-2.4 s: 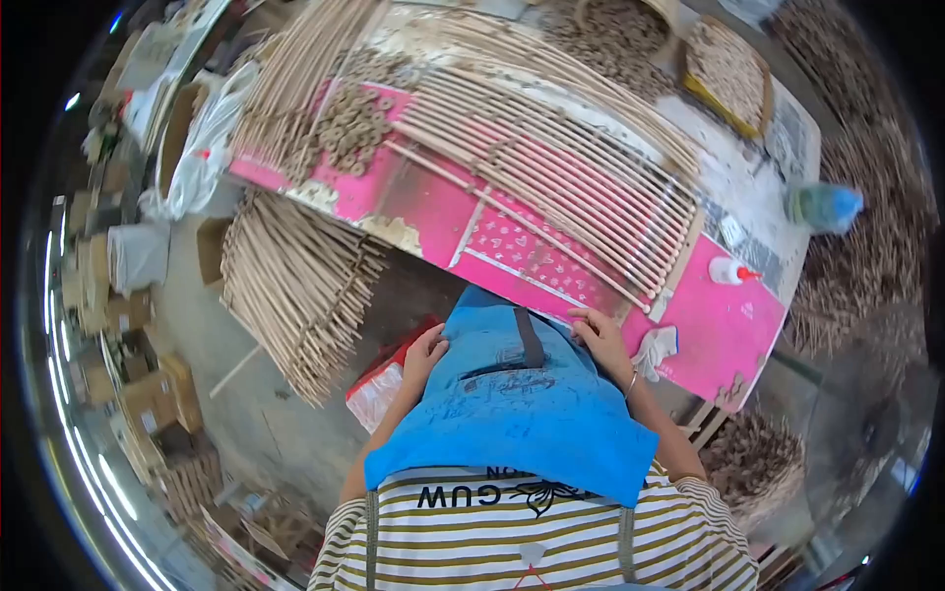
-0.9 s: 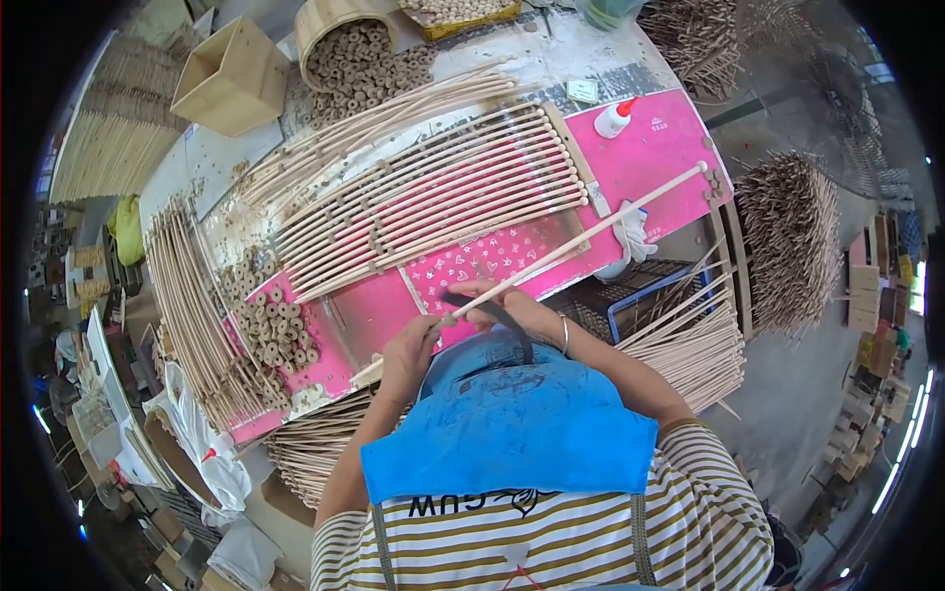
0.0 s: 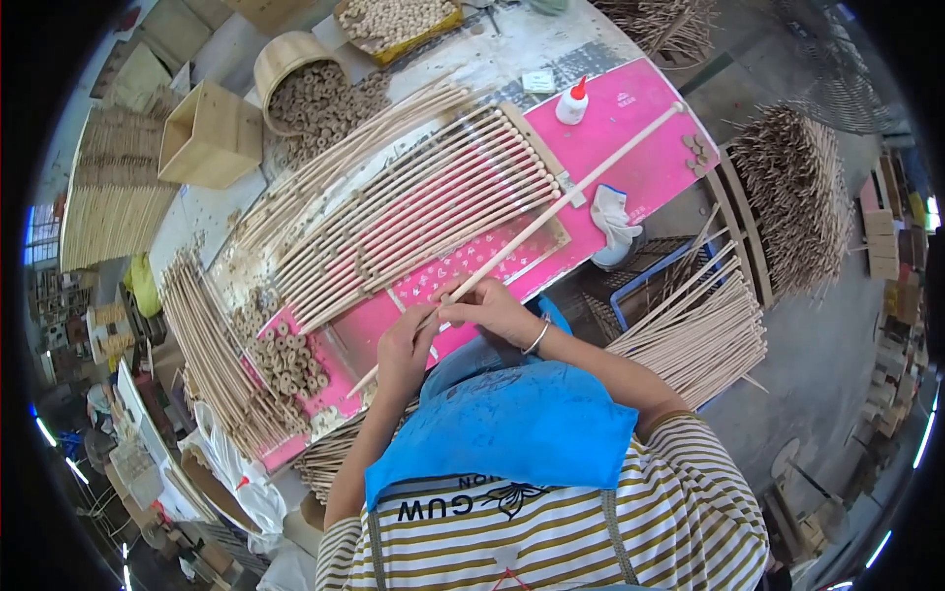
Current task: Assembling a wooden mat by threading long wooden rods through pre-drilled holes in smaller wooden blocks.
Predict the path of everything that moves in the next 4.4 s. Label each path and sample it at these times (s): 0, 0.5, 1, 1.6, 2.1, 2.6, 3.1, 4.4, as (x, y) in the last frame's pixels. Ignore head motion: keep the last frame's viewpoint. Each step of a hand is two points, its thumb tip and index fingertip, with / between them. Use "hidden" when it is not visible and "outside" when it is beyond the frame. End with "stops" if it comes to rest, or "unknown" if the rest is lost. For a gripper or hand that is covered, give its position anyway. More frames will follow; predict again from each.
long wooden rod with ball tip: (499, 256) (467, 284) (464, 291) (445, 297) (428, 302) (438, 277) (446, 279) (446, 279)
long wooden rod with ball tip: (431, 259) (431, 259) (431, 259) (431, 259) (431, 259) (431, 259) (435, 257) (441, 282)
left hand: (436, 322)/(434, 309) (365, 373)/(373, 377) (391, 362)/(391, 360) (380, 355)/(379, 347) (389, 338)/(387, 330) (411, 309)/(409, 302) (400, 272)/(398, 262) (359, 343)/(356, 317)
right hand: (444, 313)/(437, 299) (560, 201)/(544, 190) (554, 215)/(538, 202) (554, 223)/(540, 210) (546, 234)/(539, 235) (553, 252)/(549, 252) (554, 262)/(549, 258) (509, 226)/(496, 234)

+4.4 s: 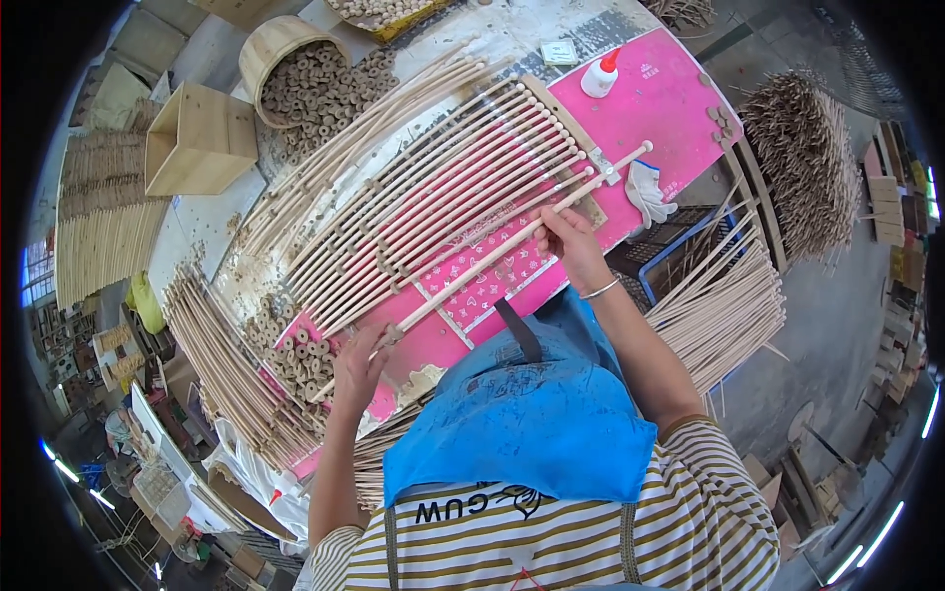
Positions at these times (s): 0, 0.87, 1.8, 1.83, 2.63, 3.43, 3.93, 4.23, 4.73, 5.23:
long wooden rod with ball tip: (472, 273) (453, 292) (455, 291) (456, 289) (431, 270) (450, 264) (460, 253) (466, 252) stops
long wooden rod with ball tip: (455, 248) (455, 248) (455, 248) (455, 248) (463, 250) (514, 295) (523, 306) (524, 305) (518, 294) (501, 278)
left hand: (392, 349)/(386, 322) (460, 300)/(450, 257) (452, 306)/(454, 284) (452, 305)/(455, 284) (428, 287)/(427, 267) (470, 254)/(474, 238) (485, 244)/(487, 229) (481, 246)/(489, 228) (493, 260)/(494, 233) (440, 342)/(438, 313)
right hand: (546, 210)/(532, 220) (494, 255)/(483, 244) (554, 218)/(539, 212) (554, 218)/(539, 213) (513, 213)/(510, 224) (556, 254)/(550, 269) (561, 267)/(555, 280) (562, 266)/(555, 279) (561, 252)/(555, 269) (574, 217)/(567, 235)

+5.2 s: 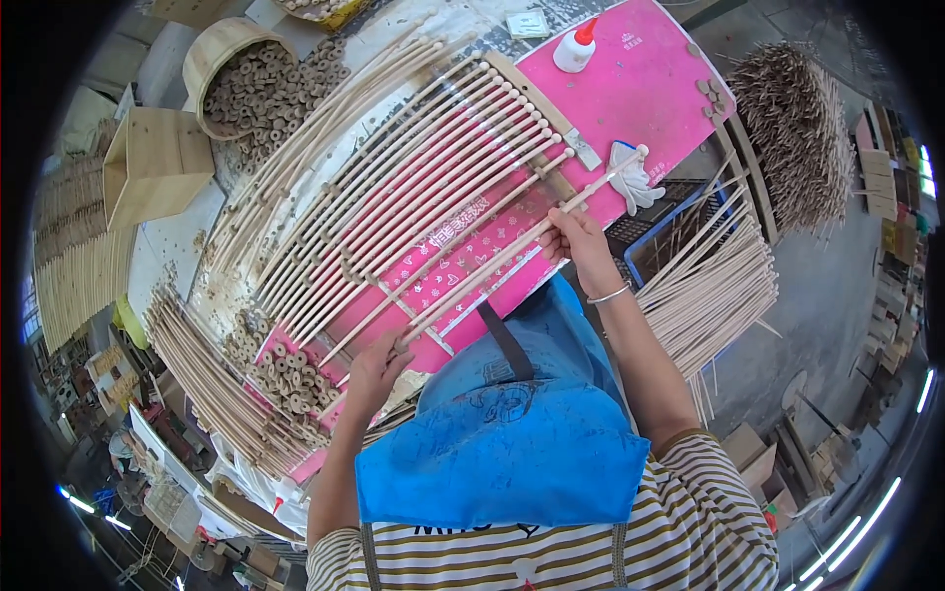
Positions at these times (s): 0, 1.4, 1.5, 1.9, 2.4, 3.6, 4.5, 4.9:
long wooden rod with ball tip: (475, 278) (446, 323) (446, 324) (443, 323) (422, 277) (438, 240) stops
left hand: (415, 354)/(410, 323) (438, 341)/(442, 317) (438, 341)/(442, 316) (435, 336)/(439, 311) (423, 290)/(427, 267) (437, 250)/(446, 228) stops
right hand: (551, 211)/(544, 231) (530, 227)/(515, 220) (530, 228)/(517, 221) (535, 222)/(523, 224) (522, 198)/(519, 211) (519, 199)/(515, 213) (538, 171)/(532, 170) (535, 170)/(532, 177)

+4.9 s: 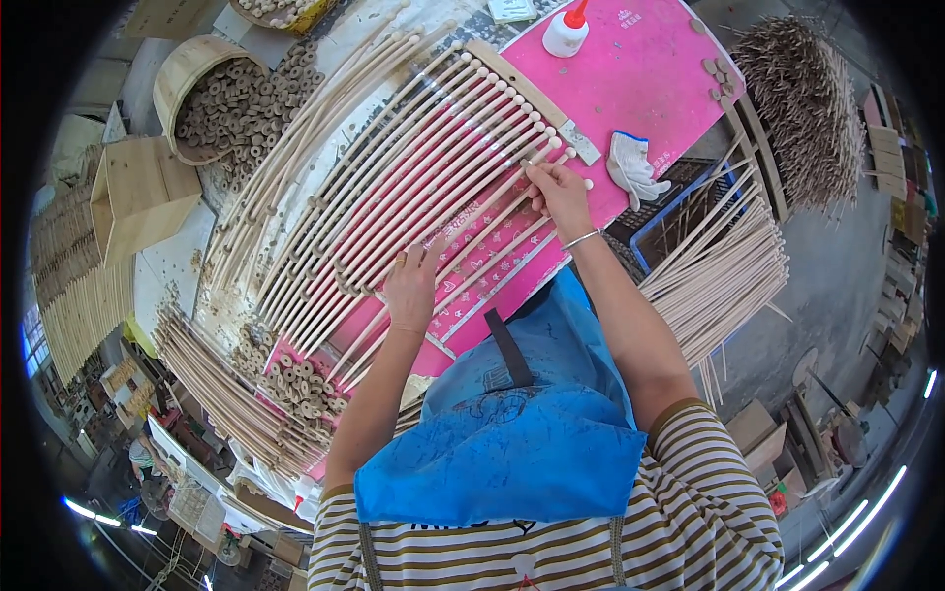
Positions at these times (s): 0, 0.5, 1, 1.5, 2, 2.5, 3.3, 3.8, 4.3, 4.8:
left hand: (428, 263)/(439, 237) (433, 257)/(444, 235) (447, 258)/(448, 230) (445, 272)/(457, 244) (442, 276)/(456, 247) (443, 271)/(455, 244) (453, 290)/(458, 266) (449, 276)/(448, 252) (439, 273)/(444, 250) (440, 276)/(445, 252)
right hand: (529, 167)/(526, 174) (548, 171)/(550, 179) (569, 187)/(565, 191) (546, 185)/(542, 187) (541, 178)/(537, 189) (566, 194)/(561, 201) (559, 210)/(558, 213) (547, 197)/(547, 199) (544, 188)/(549, 193) (547, 190)/(551, 192)

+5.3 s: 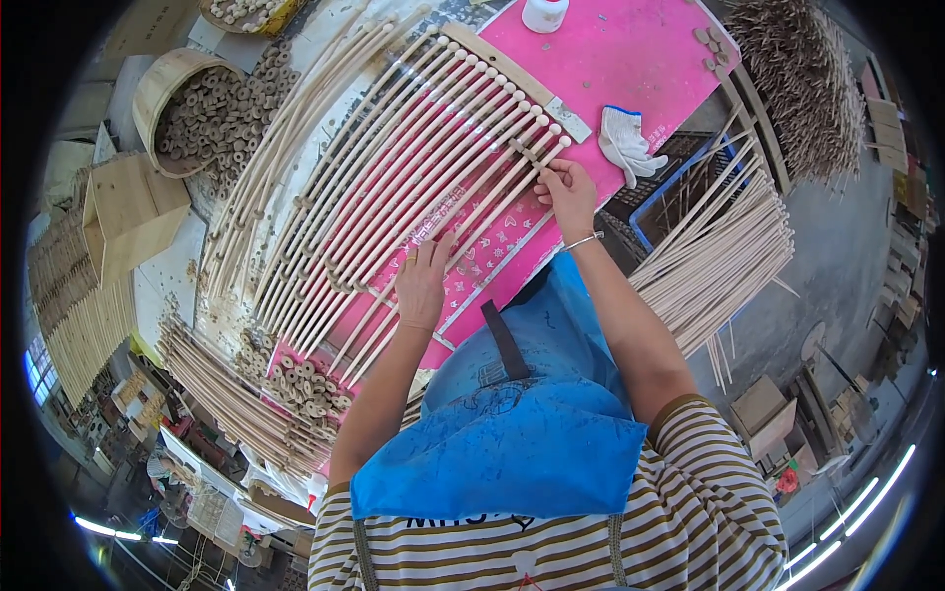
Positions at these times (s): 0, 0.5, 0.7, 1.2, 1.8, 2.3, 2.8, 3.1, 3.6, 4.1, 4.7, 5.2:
long wooden rod with ball tip: (411, 220) (411, 220) (412, 220) (410, 222) (415, 246) (439, 268) (424, 289) (420, 298) (423, 301) (433, 292) (446, 262) (453, 253)
left hand: (438, 265)/(446, 233) (434, 259)/(446, 228) (412, 241)/(415, 216) (400, 238)/(402, 227) (401, 258)/(407, 238) (374, 345)/(368, 325) (427, 288)/(424, 280) (423, 299)/(425, 291) (427, 305)/(427, 290) (441, 292)/(439, 279) (449, 243)/(448, 227) (451, 226)/(451, 209)
right hand: (542, 168)/(545, 165) (547, 167)/(547, 163) (555, 175)/(555, 170) (552, 197)/(547, 191) (492, 207)/(483, 199) (523, 174)/(508, 200) (438, 251)/(431, 258) (455, 244)/(458, 252) (500, 211)/(490, 213) (522, 204)/(515, 202) (544, 167)/(539, 171) (546, 184)/(541, 183)

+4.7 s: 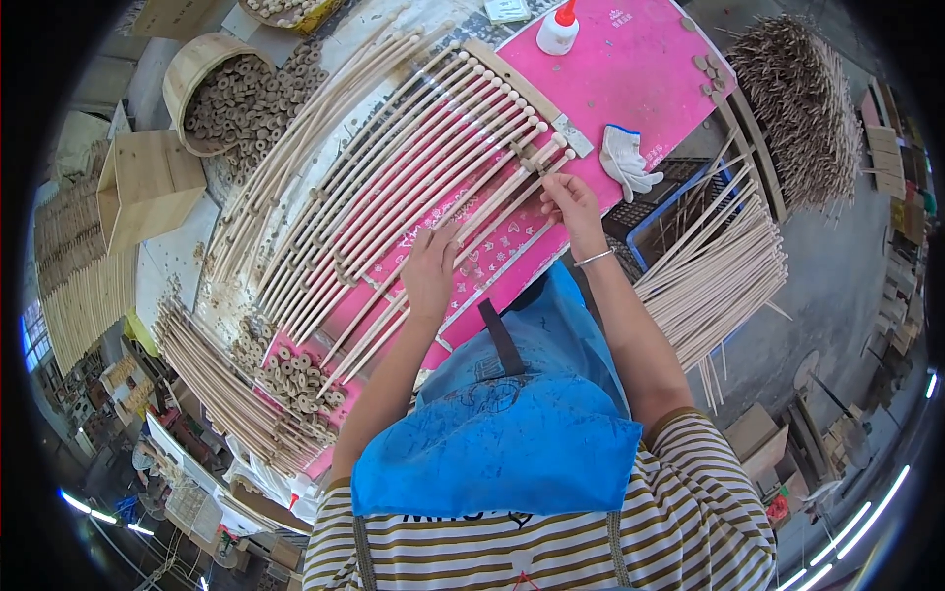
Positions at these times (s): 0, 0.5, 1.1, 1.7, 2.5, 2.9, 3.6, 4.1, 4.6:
long wooden rod with ball tip: (409, 217) (409, 217) (409, 217) (409, 217) (406, 220) (437, 258) (445, 300) (442, 304) (455, 300)
left hand: (455, 244)/(455, 229) (458, 229)/(459, 213) (456, 239)/(459, 221) (455, 237)/(459, 218) (382, 250)/(385, 240) (380, 326)/(372, 301) (454, 293)/(446, 268) (448, 312)/(447, 288) (467, 297)/(469, 282)
right hand: (548, 178)/(544, 182) (549, 194)/(544, 194) (532, 167)/(527, 172) (549, 178)/(545, 178) (525, 208)/(520, 202) (503, 192)/(495, 219) (458, 250)/(450, 256) (514, 228)/(510, 236) (540, 227)/(531, 222)

